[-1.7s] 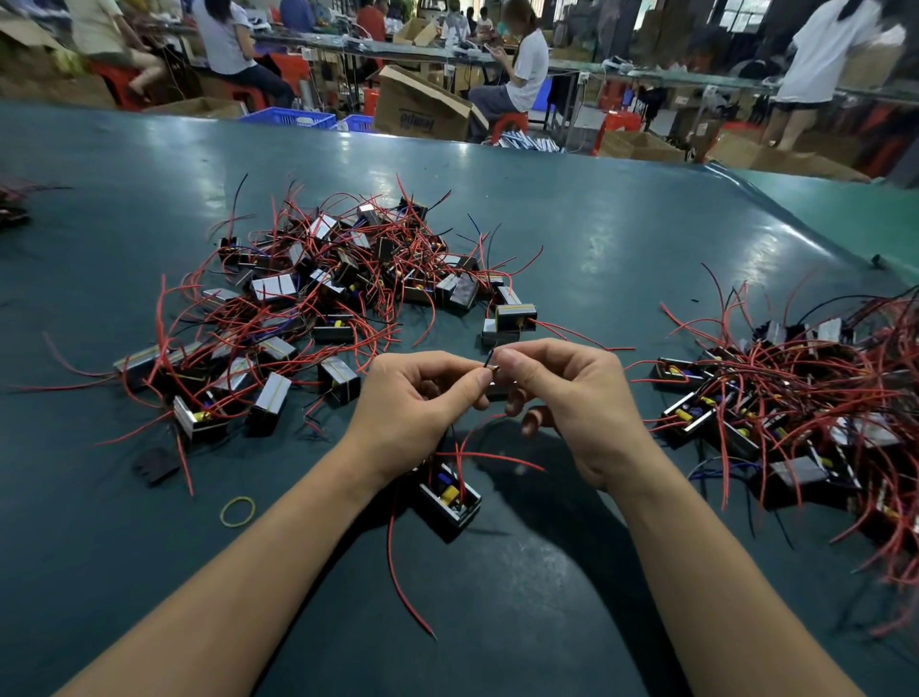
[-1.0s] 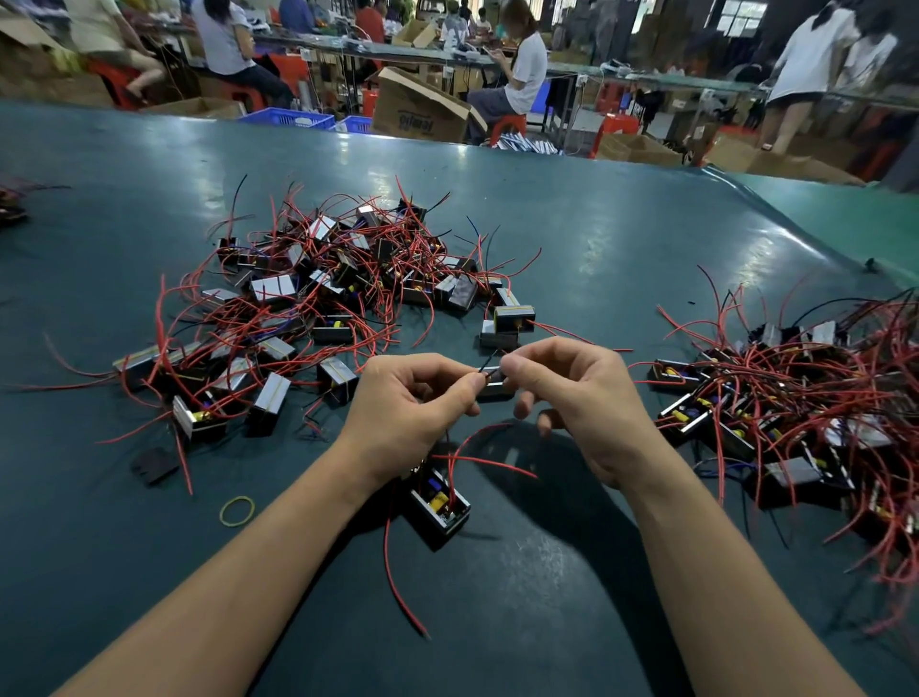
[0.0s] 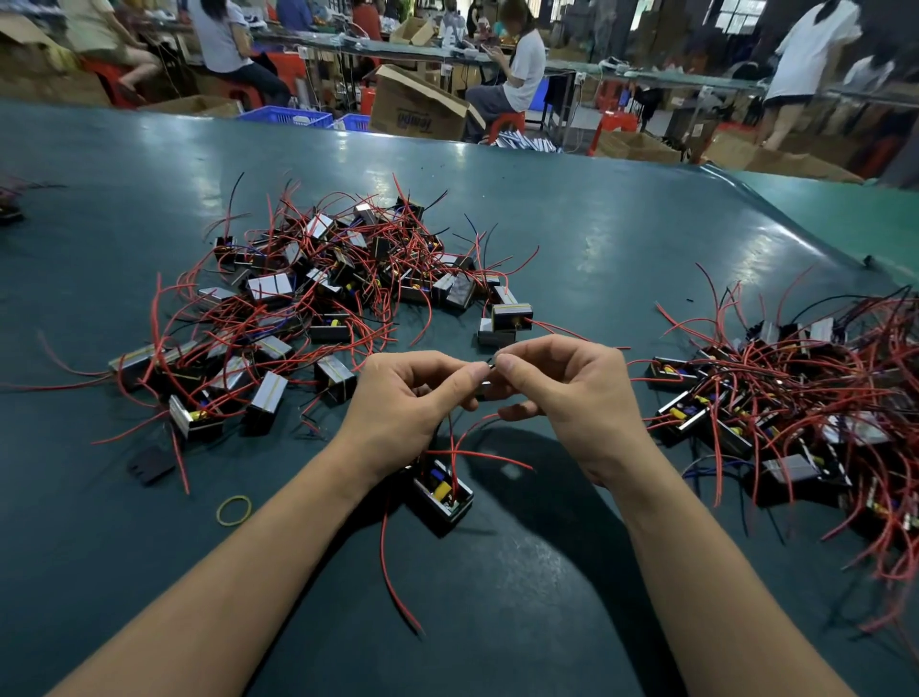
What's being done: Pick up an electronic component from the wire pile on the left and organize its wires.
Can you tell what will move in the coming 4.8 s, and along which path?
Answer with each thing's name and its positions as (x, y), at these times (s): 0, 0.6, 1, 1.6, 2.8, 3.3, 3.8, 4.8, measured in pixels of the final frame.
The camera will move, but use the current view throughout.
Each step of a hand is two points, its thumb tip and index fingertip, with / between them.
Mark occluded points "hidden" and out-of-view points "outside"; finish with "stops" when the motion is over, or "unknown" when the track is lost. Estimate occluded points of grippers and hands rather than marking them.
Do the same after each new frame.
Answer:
black electronic module assembly with red and black wires: (441, 492) (435, 499) (430, 514) (435, 499) (432, 480) (426, 483) (411, 495) (409, 493)
left hand: (480, 372)/(488, 375) (475, 379)/(481, 391) (480, 398)/(485, 402) (480, 380)/(488, 379) (467, 363)/(479, 366) (473, 373)/(480, 374) (478, 396)/(485, 396) (474, 382)/(482, 382)
right hand: (498, 358)/(496, 358) (497, 362)/(488, 354) (500, 372)/(494, 392) (495, 365)/(495, 365) (483, 360)/(486, 365) (495, 358)/(494, 362) (497, 383)/(504, 396) (484, 364)/(492, 381)

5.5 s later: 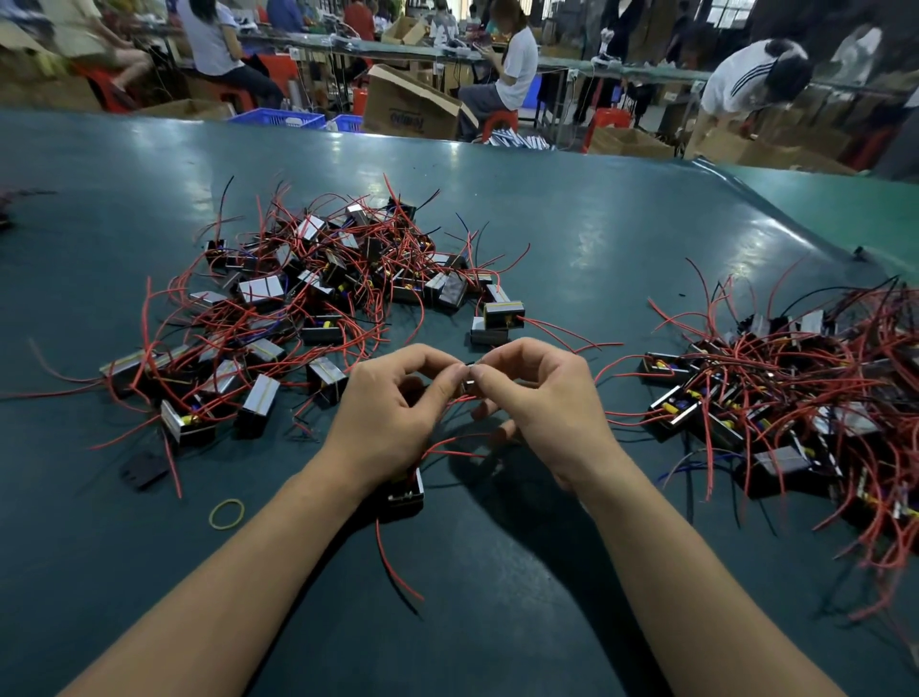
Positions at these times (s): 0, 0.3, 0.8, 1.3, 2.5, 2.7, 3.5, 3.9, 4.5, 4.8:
left hand: (462, 369)/(466, 378) (460, 366)/(462, 377) (458, 367)/(459, 378) (468, 385)/(468, 387) (461, 390)/(463, 395) (465, 393)/(465, 392) (467, 396)/(472, 398) (445, 357)/(454, 365) (448, 356)/(430, 372) (441, 370)/(447, 375)
right hand: (472, 372)/(480, 375) (478, 367)/(486, 370) (478, 363)/(480, 372) (480, 370)/(482, 391) (476, 381)/(473, 388) (490, 381)/(494, 410) (479, 380)/(498, 409) (536, 330)/(521, 388) (463, 382)/(472, 424) (461, 383)/(468, 422)

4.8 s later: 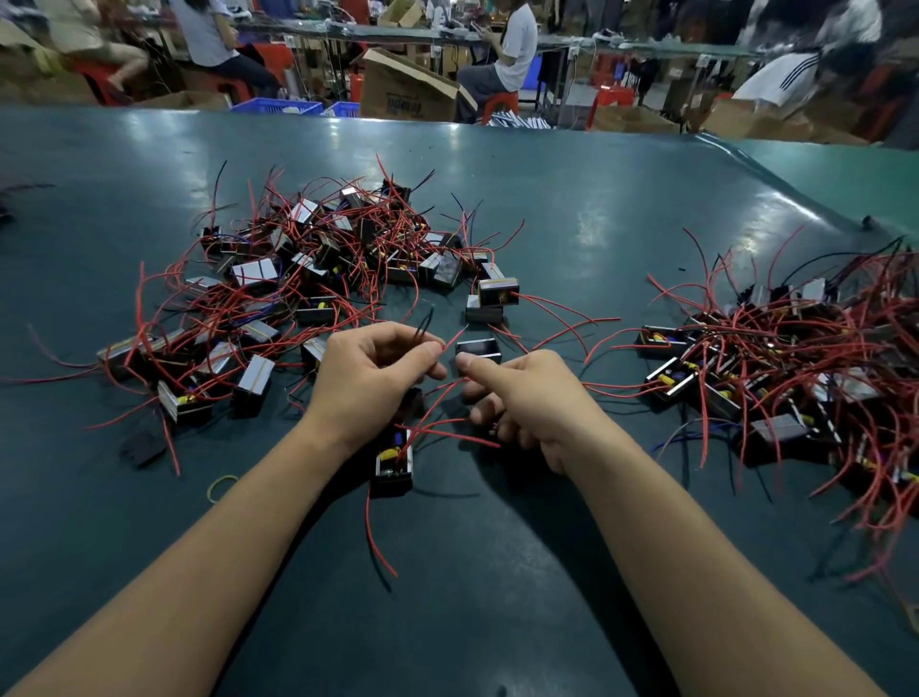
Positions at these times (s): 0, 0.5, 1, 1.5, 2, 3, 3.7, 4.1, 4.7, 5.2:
black electronic module assembly with red and black wires: (392, 458) (394, 452) (403, 444) (427, 457) (432, 457) (396, 463) (390, 470) stops
left hand: (433, 344)/(439, 349) (430, 339)/(439, 343) (405, 333)/(412, 333) (428, 345)/(432, 340) (447, 353)/(450, 343) (447, 354)/(449, 354) (447, 361)/(450, 363) stops
right hand: (454, 358)/(462, 396) (462, 385)/(469, 413) (491, 375)/(489, 385) (466, 341)/(470, 350) (468, 333)/(482, 321) (473, 339)/(472, 346) (467, 346)/(467, 342) (467, 348)/(462, 351) (462, 355)/(489, 381) (468, 366)/(466, 362)

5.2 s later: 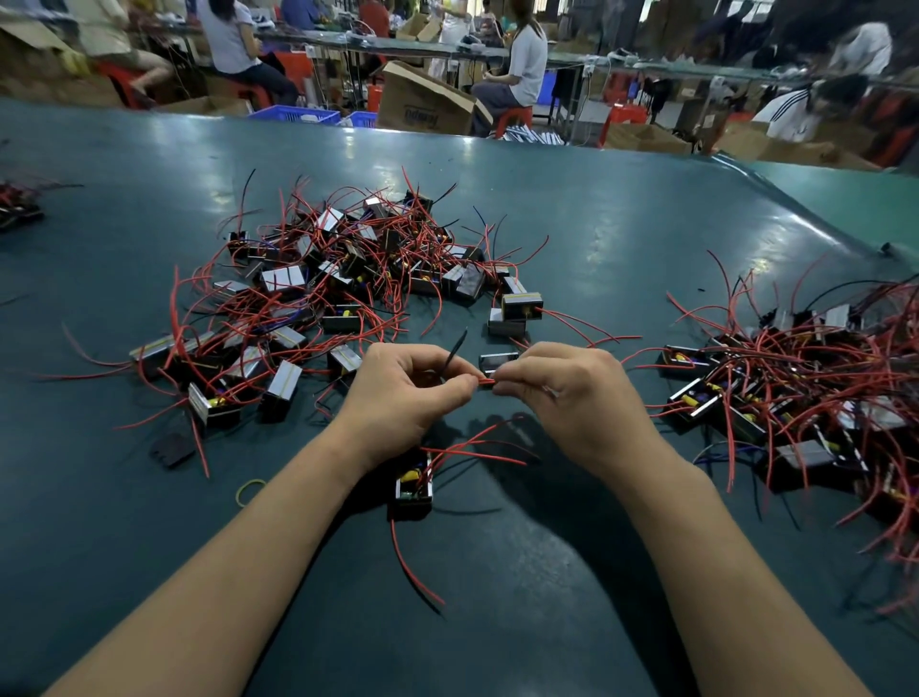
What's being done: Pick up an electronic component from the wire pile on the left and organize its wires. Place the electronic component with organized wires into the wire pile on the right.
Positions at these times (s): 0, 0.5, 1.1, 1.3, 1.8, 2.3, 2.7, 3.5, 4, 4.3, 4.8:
black electronic module assembly with red and black wires: (412, 483) (404, 492) (408, 486) (411, 494) (410, 494) (413, 497) (409, 495) (425, 464) (536, 444) (606, 430) (732, 407)
left hand: (475, 381)/(483, 382) (487, 378)/(493, 379) (475, 371)/(483, 372) (485, 378)/(490, 379) (499, 401)/(496, 410) (493, 381)/(501, 402) (483, 372)/(492, 398) (438, 308)/(471, 331) (281, 282)/(372, 274) (356, 292)/(431, 298) (395, 309)/(452, 327)
right hand: (496, 380)/(494, 376) (505, 377)/(529, 382) (501, 369)/(496, 372) (506, 355)/(526, 392) (494, 347)/(490, 356) (507, 367)/(513, 407) (503, 367)/(503, 364) (526, 323)/(524, 356) (447, 332)/(406, 387) (585, 331)/(578, 346) (664, 349)/(673, 360)

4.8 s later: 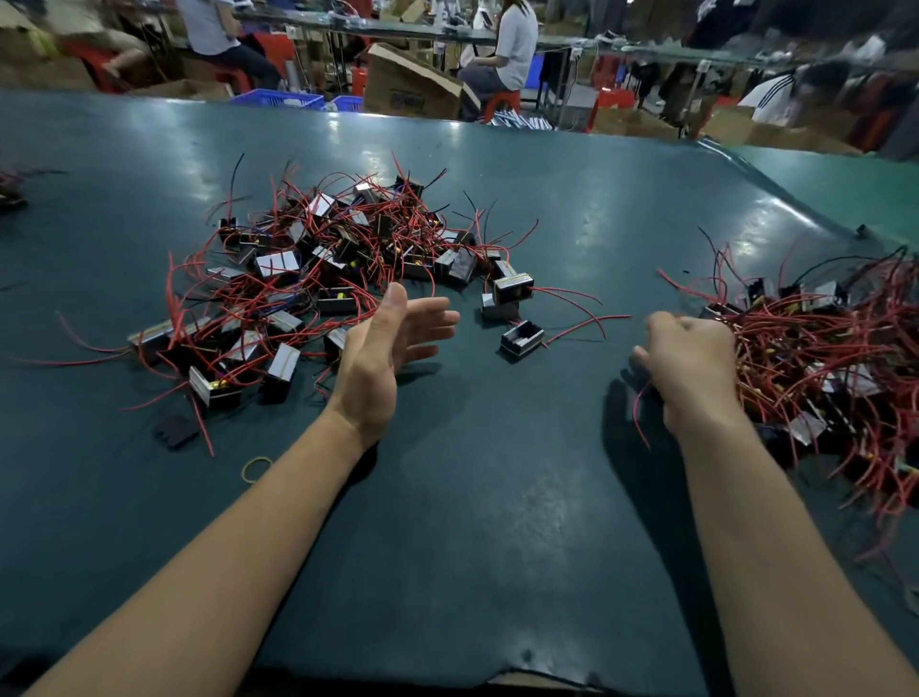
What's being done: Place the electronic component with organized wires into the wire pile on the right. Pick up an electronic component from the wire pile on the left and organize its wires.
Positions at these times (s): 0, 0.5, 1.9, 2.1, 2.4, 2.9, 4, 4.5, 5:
black electronic module assembly with red and black wires: (711, 377) (671, 371) stops
black box module with red and black wires: hidden hidden hidden hidden hidden (498, 328) (581, 336) (543, 360) (559, 368)
black box module with yellow edge and red wires: hidden hidden hidden hidden hidden hidden hidden (404, 286) (476, 386)
left hand: (391, 289)/(446, 307) (433, 329)/(429, 317) (382, 335)/(376, 294) (382, 331)/(377, 299) (356, 284)/(351, 262) (482, 357)/(471, 280) (368, 333)/(354, 272) (367, 286)/(346, 234) (436, 340)/(448, 316)
right hand: (648, 326)/(657, 336) (519, 322)/(528, 296) (511, 354)/(509, 341) (520, 348)/(511, 338) (520, 346)/(509, 335) (494, 338)/(490, 327) (573, 323)/(547, 319) (545, 334)/(527, 325) (542, 318)/(519, 322)

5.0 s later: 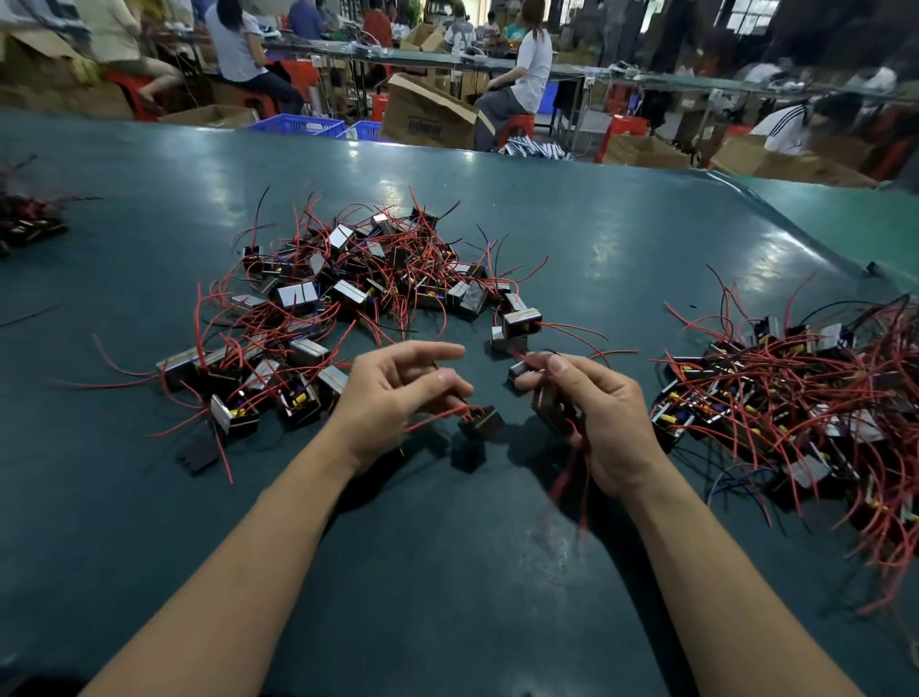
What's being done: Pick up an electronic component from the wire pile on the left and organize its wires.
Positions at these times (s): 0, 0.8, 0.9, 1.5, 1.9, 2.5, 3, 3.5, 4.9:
black box module with red and black wires: (564, 408) (540, 420) (529, 414) (489, 450) (488, 448) (478, 417) (457, 446) stops
black box module with yellow edge and red wires: (484, 423) (475, 454) (473, 454) (457, 456) (458, 454) (450, 421) hidden hidden hidden
left hand: (446, 377)/(459, 354) (465, 379)/(475, 376) (464, 377)/(474, 372) (498, 391)/(503, 378) (494, 386)/(499, 385) (455, 345)/(459, 345) (478, 361)/(480, 361) (488, 376)/(496, 367) (498, 389)/(496, 364)
right hand: (549, 359)/(526, 361) (527, 387)/(527, 381) (520, 381)/(517, 378) (488, 396)/(487, 432) (479, 402)/(477, 419) (525, 360)/(523, 358) (498, 380)/(500, 376) (507, 372)/(509, 373) (504, 370)/(508, 382)

